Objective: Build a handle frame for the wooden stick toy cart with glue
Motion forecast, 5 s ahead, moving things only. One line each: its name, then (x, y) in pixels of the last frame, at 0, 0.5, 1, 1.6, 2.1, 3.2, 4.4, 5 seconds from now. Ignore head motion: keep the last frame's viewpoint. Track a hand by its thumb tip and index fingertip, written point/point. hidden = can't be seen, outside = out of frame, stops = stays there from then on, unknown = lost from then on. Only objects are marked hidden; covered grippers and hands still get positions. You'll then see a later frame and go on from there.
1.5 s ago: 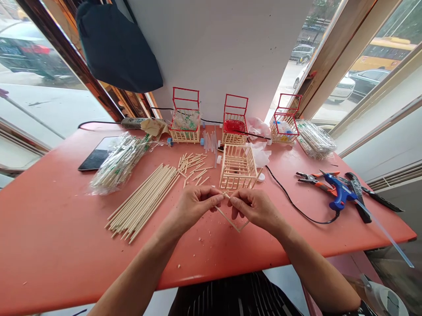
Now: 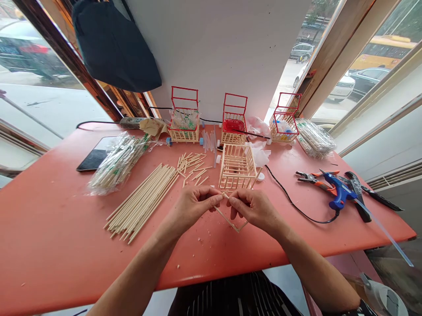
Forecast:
left hand: (224, 197)/(225, 202) (223, 197)/(225, 202) (222, 196)/(225, 196) (222, 194)/(224, 194) stops
right hand: (229, 199)/(228, 208) (229, 199)/(229, 208) (229, 198)/(230, 208) (228, 197)/(229, 206) (226, 196)/(228, 208) (227, 197)/(229, 208) (237, 186)/(233, 201) (245, 188)/(231, 202)

